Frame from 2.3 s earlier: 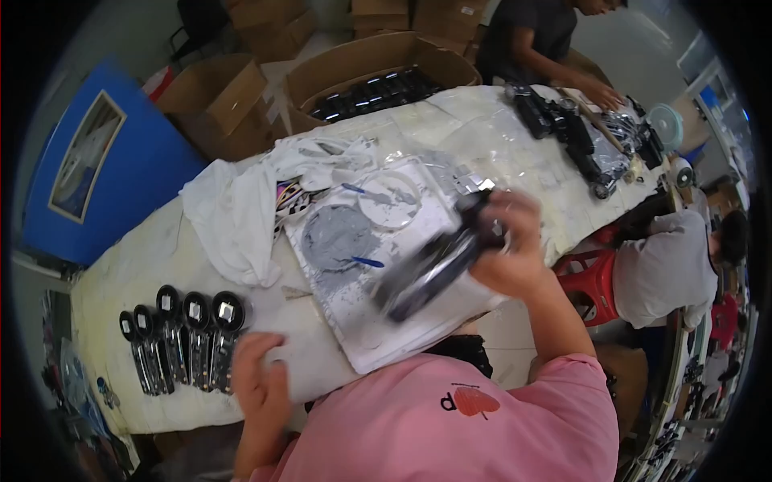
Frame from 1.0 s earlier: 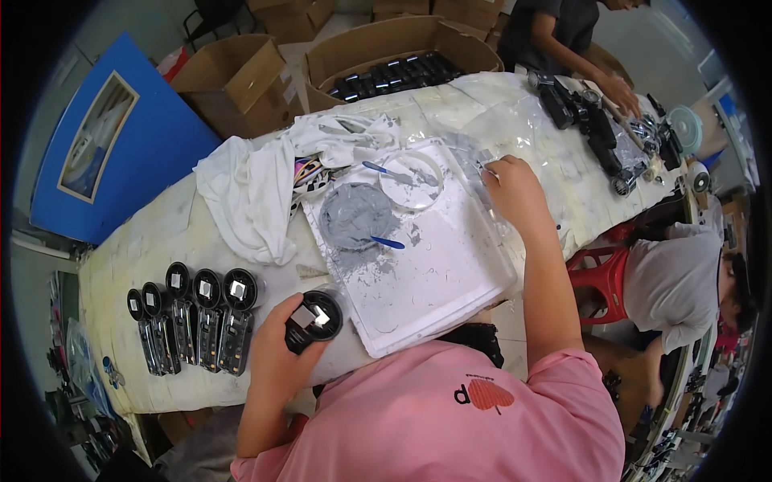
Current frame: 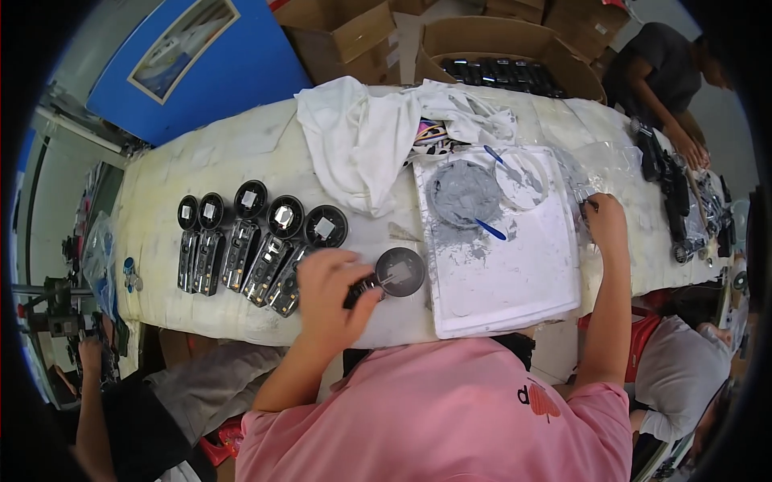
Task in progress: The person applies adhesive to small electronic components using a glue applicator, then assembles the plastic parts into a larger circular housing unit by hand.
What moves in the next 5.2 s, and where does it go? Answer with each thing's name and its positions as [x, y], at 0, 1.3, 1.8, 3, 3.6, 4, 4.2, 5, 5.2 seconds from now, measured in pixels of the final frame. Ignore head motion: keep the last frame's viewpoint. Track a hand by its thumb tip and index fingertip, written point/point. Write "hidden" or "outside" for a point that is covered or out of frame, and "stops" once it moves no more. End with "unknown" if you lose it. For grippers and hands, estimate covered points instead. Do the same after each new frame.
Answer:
blue-handled glue spatula: [482, 224] [482, 224] [482, 224] [483, 219] [491, 221] [510, 232] [494, 255] [450, 282] [459, 267]
small square metal plate: hidden [432, 257] [394, 274] [402, 268] [401, 268] [401, 269] [403, 269] hidden hidden
left hand: [368, 284]/[360, 266] [386, 284]/[385, 272] [376, 278]/[375, 271] [383, 294]/[378, 276] [378, 297]/[380, 282] [377, 297]/[377, 281] [377, 297]/[373, 276] [390, 290]/[376, 271] [392, 285]/[383, 265]
right hand: [588, 206]/[590, 204] [457, 262]/[447, 250] [415, 280]/[402, 268] [497, 229]/[492, 219] [504, 231]/[496, 217] [526, 243]/[520, 233] [504, 263]/[497, 255] [464, 295]/[454, 282] [472, 280]/[462, 269]

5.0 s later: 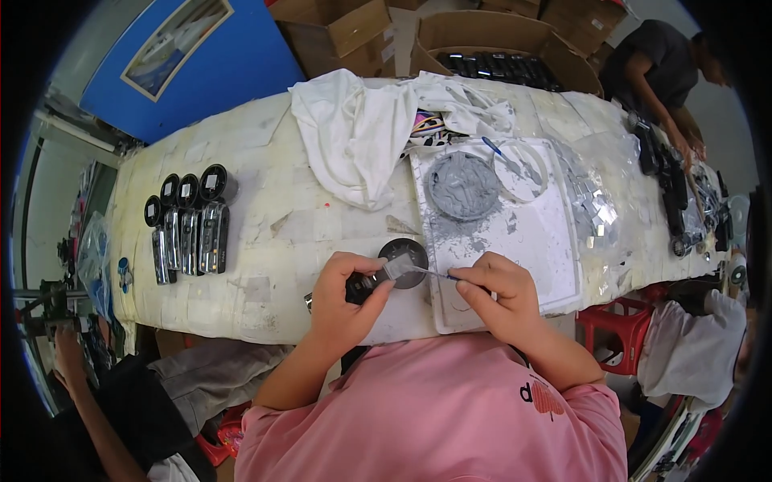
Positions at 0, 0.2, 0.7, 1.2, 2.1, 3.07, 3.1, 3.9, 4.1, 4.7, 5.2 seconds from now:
black handheld fan housing: [364, 283] [369, 281] [379, 272] [377, 278] [377, 279] [371, 276] [371, 276] [375, 277] [374, 278] [372, 277] [248, 222]
blue-handled glue spatula: [449, 276] [459, 260] [510, 231] [465, 260] [432, 276] [490, 214] [489, 216] [434, 278] [432, 278] [464, 222] [508, 216]
left hand: [387, 284]/[373, 266] [390, 280]/[381, 259] [397, 276]/[403, 263] [392, 294]/[385, 259] [388, 293]/[379, 255] [384, 292]/[368, 249] [383, 292]/[367, 249] [385, 291]/[370, 251] [386, 292]/[370, 250] [381, 289]/[368, 250] [265, 226]/[233, 205]
right hand: [463, 289]/[453, 276] [471, 274]/[461, 262] [519, 245]/[510, 231] [483, 273]/[473, 258] [461, 301]/[446, 281] [502, 239]/[495, 225] [502, 242]/[495, 228] [461, 302]/[448, 287] [459, 305]/[447, 286] [483, 249]/[476, 232] [522, 237]/[519, 221]

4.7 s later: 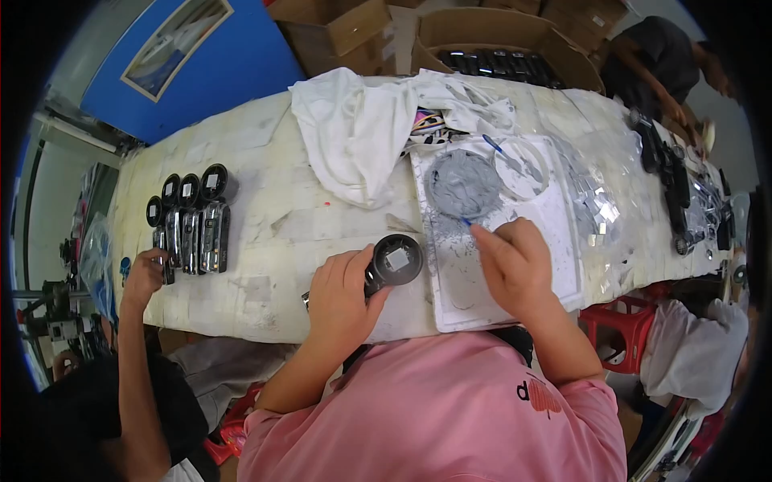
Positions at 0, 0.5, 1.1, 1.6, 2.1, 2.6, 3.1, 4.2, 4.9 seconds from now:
black handheld fan housing: [374, 276] [250, 220] [237, 229] stops
black handheld fan housing: hidden hidden [665, 147] [649, 137] [643, 141] [639, 180] [578, 261] [384, 273] [376, 284]
blue-handled glue spatula: [466, 221] [510, 215] [494, 222] stops
left hand: [383, 287]/[369, 249] [267, 224]/[235, 203] [329, 236]/[303, 193] [346, 243]/[323, 202] [353, 242]/[335, 207] [372, 248]/[355, 210] [435, 303]/[413, 225] [409, 286]/[408, 245] [391, 280]/[387, 275]
right hand: [485, 248]/[478, 231] [524, 236]/[521, 220] [513, 243]/[517, 209] [640, 155]/[658, 142] [632, 148]/[651, 135] [622, 199]/[637, 186] [551, 292]/[542, 241] [586, 181]/[589, 175] [421, 264]/[420, 255]

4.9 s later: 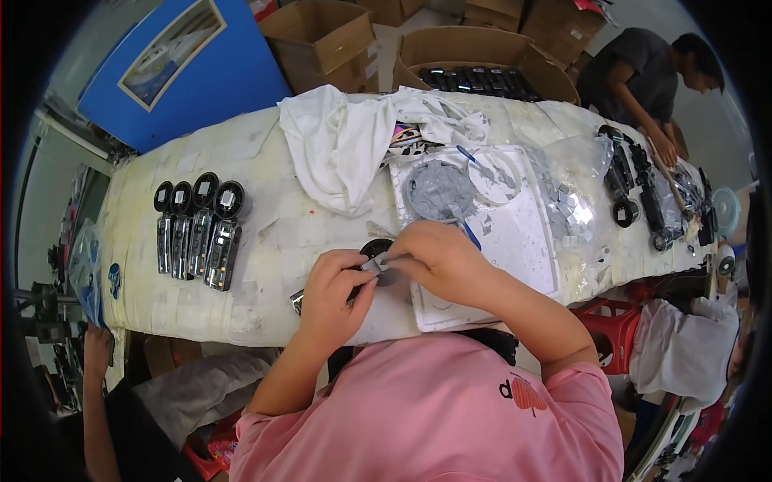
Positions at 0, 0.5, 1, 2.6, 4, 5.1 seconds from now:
left hand: [370, 283]/[366, 277] [368, 289]/[362, 285] [361, 284]/[364, 279] [364, 277]/[364, 267] [378, 265]/[380, 251] [386, 288]/[383, 257]
right hand: [398, 266]/[396, 257] [386, 265]/[384, 257] [386, 261]/[385, 254] [472, 231]/[473, 223] [466, 255]/[463, 242] [485, 231]/[484, 229]

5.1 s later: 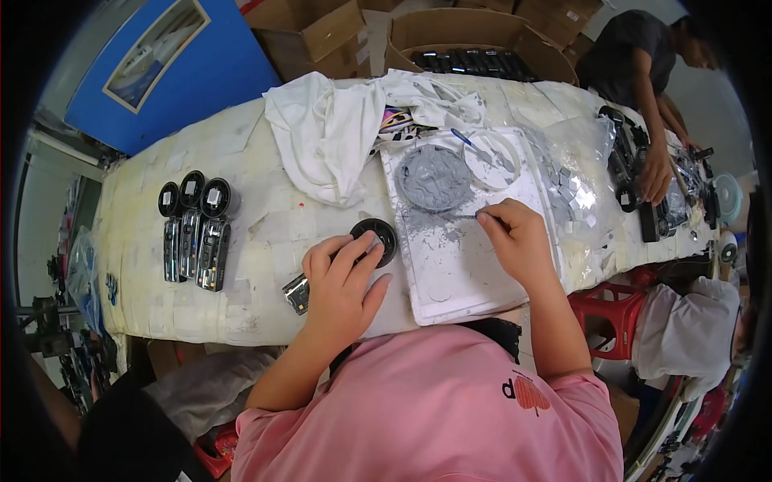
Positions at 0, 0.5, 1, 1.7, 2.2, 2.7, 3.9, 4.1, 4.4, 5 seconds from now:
black handheld fan housing: [346, 259] [346, 259] [352, 264] [353, 265] [352, 266] [266, 246] [249, 249] stops
black handheld fan housing: hidden hidden hidden hidden hidden hidden [552, 241] [429, 286] [322, 258] [338, 267]
blue-handled glue spatula: [470, 217] [466, 199] [409, 245] [404, 251] [422, 246] [452, 209] stops
left hand: [382, 281]/[378, 249] [383, 284]/[378, 250] [367, 284]/[351, 246] [366, 279]/[350, 242] [363, 280]/[351, 242] [274, 257]/[253, 229] [390, 267]/[424, 244] [343, 228]/[412, 215] [300, 260]/[297, 218] [358, 268]/[346, 248]
right hand: [484, 219]/[484, 216] [472, 198]/[473, 199] [435, 258]/[424, 242] [430, 266]/[417, 257] [447, 264]/[436, 253] [534, 192]/[538, 188] [535, 269]/[577, 221] [451, 310]/[449, 298] [541, 194]/[542, 184] [553, 182]/[557, 175]

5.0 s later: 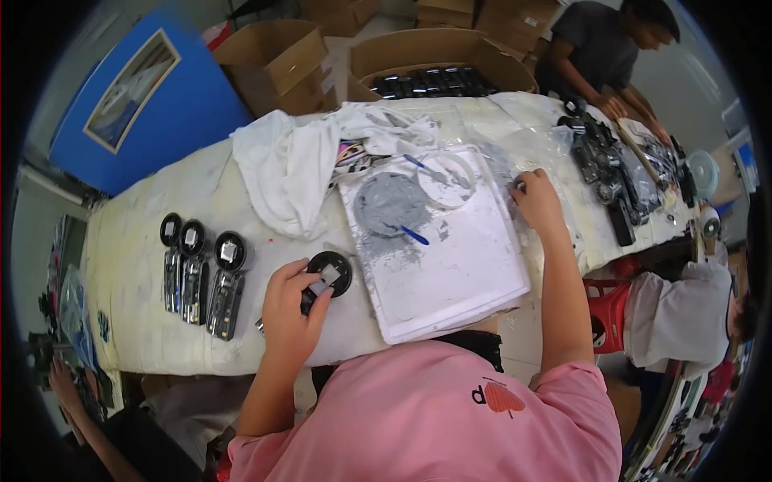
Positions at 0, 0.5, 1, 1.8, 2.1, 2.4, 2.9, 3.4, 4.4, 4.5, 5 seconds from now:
blue-handled glue spatula: [409, 233] [409, 233] [409, 233] [414, 233] [410, 224] [413, 233] [423, 227] [416, 243] [353, 295] [353, 295] [362, 293]
small square metal plate: hidden [359, 267] [331, 273] [335, 273] stops
left hand: [327, 295]/[314, 277] [327, 298]/[316, 291] [330, 298]/[318, 293] [326, 297]/[318, 290] [326, 296]/[318, 289] [326, 295]/[318, 288] [328, 301]/[322, 292] [323, 300]/[320, 286] [330, 295]/[308, 287] stops
right hand: [516, 191]/[520, 184] [378, 269]/[373, 260] [348, 278]/[336, 272] [421, 250]/[420, 238] [419, 238]/[416, 228] [422, 240]/[421, 233] [428, 232]/[427, 228] [422, 243]/[418, 242] [368, 310]/[356, 294] [369, 310]/[356, 295] [376, 309]/[370, 295]

